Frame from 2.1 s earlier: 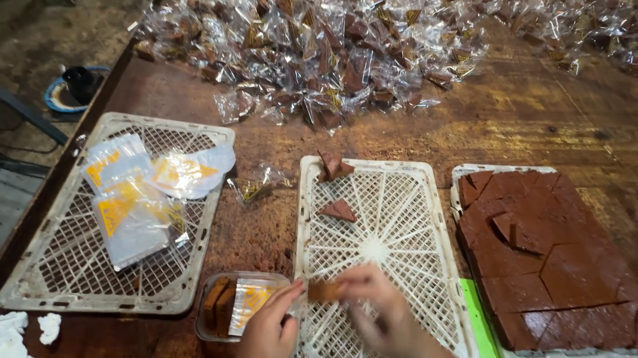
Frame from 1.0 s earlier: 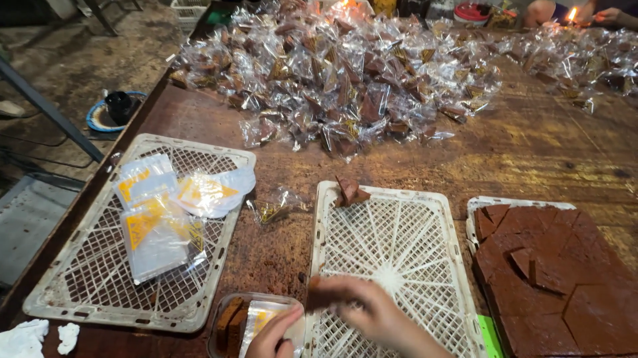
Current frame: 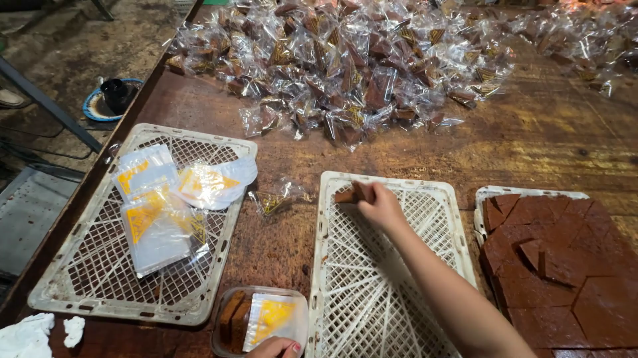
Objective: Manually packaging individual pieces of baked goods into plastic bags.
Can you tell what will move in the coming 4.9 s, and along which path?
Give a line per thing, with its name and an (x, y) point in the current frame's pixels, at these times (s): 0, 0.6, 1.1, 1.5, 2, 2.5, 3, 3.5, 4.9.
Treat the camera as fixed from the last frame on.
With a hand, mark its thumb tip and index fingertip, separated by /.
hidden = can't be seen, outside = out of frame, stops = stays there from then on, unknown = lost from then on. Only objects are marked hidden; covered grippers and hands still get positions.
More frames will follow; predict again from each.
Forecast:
triangular brown cake piece: (363, 192) (326, 303) hidden hidden hidden hidden hidden hidden hidden
triangular brown cake piece: (345, 197) (345, 197) (342, 217) (348, 257) (427, 357) outside hidden hidden hidden
cream plastic lattice tray: (391, 268) (391, 268) (391, 268) (391, 268) (391, 268) (391, 268) (398, 270) (407, 272) (432, 252)
clear bag with yellow print: (272, 320) (314, 288) hidden hidden hidden hidden hidden hidden hidden
clear bag with yellow print: hidden (270, 323) (272, 318) (273, 318) (273, 322) (322, 327) hidden hidden hidden
left hand: (300, 344)/(297, 350) (340, 340)/(355, 321) (295, 353)/(301, 350) (286, 340)/(291, 340) (299, 341)/(296, 344) (331, 357)/(350, 325) outside/(378, 353) outside outside
right hand: (360, 207)/(362, 201) (344, 316)/(340, 305) (357, 231)/(343, 207) (356, 247)/(355, 234) (433, 333)/(427, 320) outside/(351, 354) outside/(453, 357) outside outside

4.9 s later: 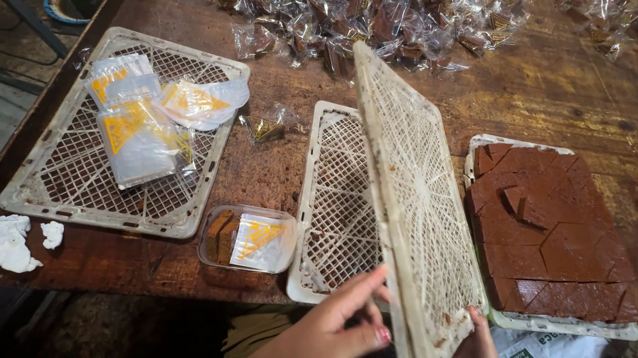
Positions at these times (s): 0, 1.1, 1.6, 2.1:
cream plastic lattice tray: (419, 194) (418, 194) (425, 198) (393, 202)
white plastic lattice tray: (344, 204) (340, 229) (362, 239) hidden
left hand: (379, 330)/(380, 266) (317, 288)/(319, 270) (371, 313)/(360, 287) (336, 294)/(308, 280)
right hand: (471, 323)/(470, 305) (499, 298)/(486, 283) (504, 301)/(498, 297) (437, 317)/(406, 313)

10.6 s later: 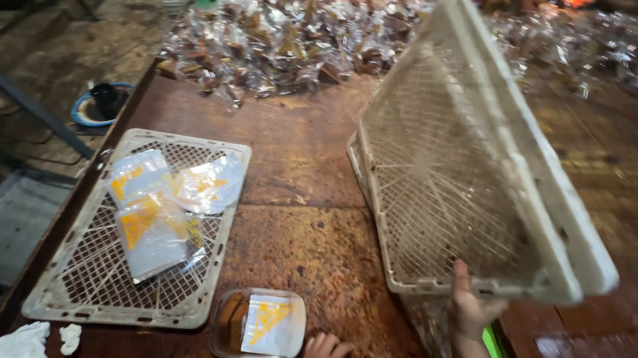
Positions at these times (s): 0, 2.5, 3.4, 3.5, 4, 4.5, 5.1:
cream plastic lattice tray: (439, 169) (323, 283) (308, 292) stops
tray with sliced brown cake slab: (573, 328) (415, 278) (394, 266) stops
green plastic scraper: (491, 341) (525, 346) (512, 343) stops
triangular brown cake piece: hidden (357, 354) outside outside (347, 308) (332, 333) hidden
clear bag with yellow print: hidden hidden (264, 332) (264, 332) (266, 322) (312, 310) hidden
left hand: (353, 355)/(352, 347) (309, 357)/(291, 335) outside outside (281, 342)/(286, 336) (317, 352)/(334, 318) (281, 349)/(286, 342)
right hand: (464, 262)/(492, 264) outside outside/(318, 357) outside/(325, 355) (359, 315)/(358, 304) (339, 339)/(336, 325) (357, 338)/(347, 317)

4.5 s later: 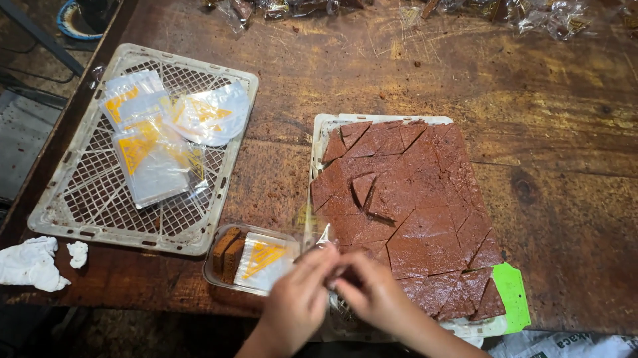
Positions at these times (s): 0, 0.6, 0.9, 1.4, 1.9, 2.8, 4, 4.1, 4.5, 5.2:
triangular brown cake piece: hidden (348, 266) (372, 261) (370, 248) (320, 274) hidden hidden hidden hidden hidden
triangular brown cake piece: hidden (329, 267) (329, 267) (329, 267) (348, 254) (382, 229) (374, 270) (377, 271) (331, 266) (337, 261)
clear bag with yellow print: (264, 262) (268, 258) (266, 259) (267, 259) (296, 250) hidden hidden hidden hidden hidden
clear bag with yellow print: hidden hidden hidden hidden hidden (269, 258) (269, 259) (270, 258) (299, 235) (300, 233)
left hand: (318, 289)/(339, 259) (281, 283)/(287, 277) (290, 289)/(300, 259) (289, 289)/(295, 265) (310, 284)/(322, 250) (295, 285)/(303, 272) (293, 288)/(302, 266) (292, 289)/(303, 264) (310, 276)/(320, 242) (313, 278)/(323, 240)
right hand: (342, 279)/(340, 265) (359, 279)/(351, 259) (380, 275)/(380, 255) (388, 249)/(378, 237) (333, 290)/(332, 274) (395, 244)/(399, 231) (393, 287)/(401, 281) (394, 292)/(405, 281) (358, 287)/(339, 271) (355, 282)/(349, 271)

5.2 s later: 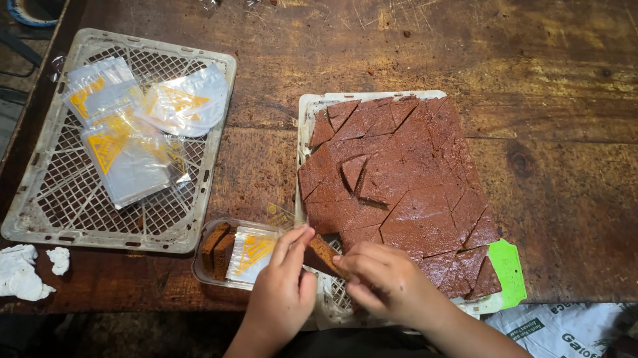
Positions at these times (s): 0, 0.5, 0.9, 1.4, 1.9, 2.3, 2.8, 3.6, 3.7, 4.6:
triangular brown cake piece: (325, 255) (345, 266) (303, 260) (387, 49) hidden hidden hidden hidden hidden hidden
triangular brown cake piece: (353, 172) (353, 172) (353, 172) (353, 172) (353, 172) (353, 172) (353, 172) (345, 170) (365, 156) (348, 217)
clear bag with yellow print: (286, 226) (325, 288) (313, 247) (379, 57) hidden hidden hidden hidden hidden hidden
clear bag with yellow print: hidden hidden hidden hidden hidden hidden hidden (257, 251) (257, 250) (297, 264)
left hand: (302, 272)/(311, 232) (323, 280)/(341, 258) (291, 270)/(305, 234) (283, 264)/(284, 248) (284, 262)/(281, 244) (288, 267)/(282, 271) (267, 266)/(280, 244) (284, 279)/(286, 275) (283, 278)/(282, 279) (294, 263)/(294, 259)
right hand: (343, 277)/(337, 266) (325, 270)/(323, 266) (318, 276)/(316, 271) (468, 198)/(503, 165) (514, 246)/(499, 225) (367, 207)/(361, 183) (382, 197)/(380, 181) (355, 176)/(336, 163) (376, 156)/(364, 144) (371, 218)/(371, 215)

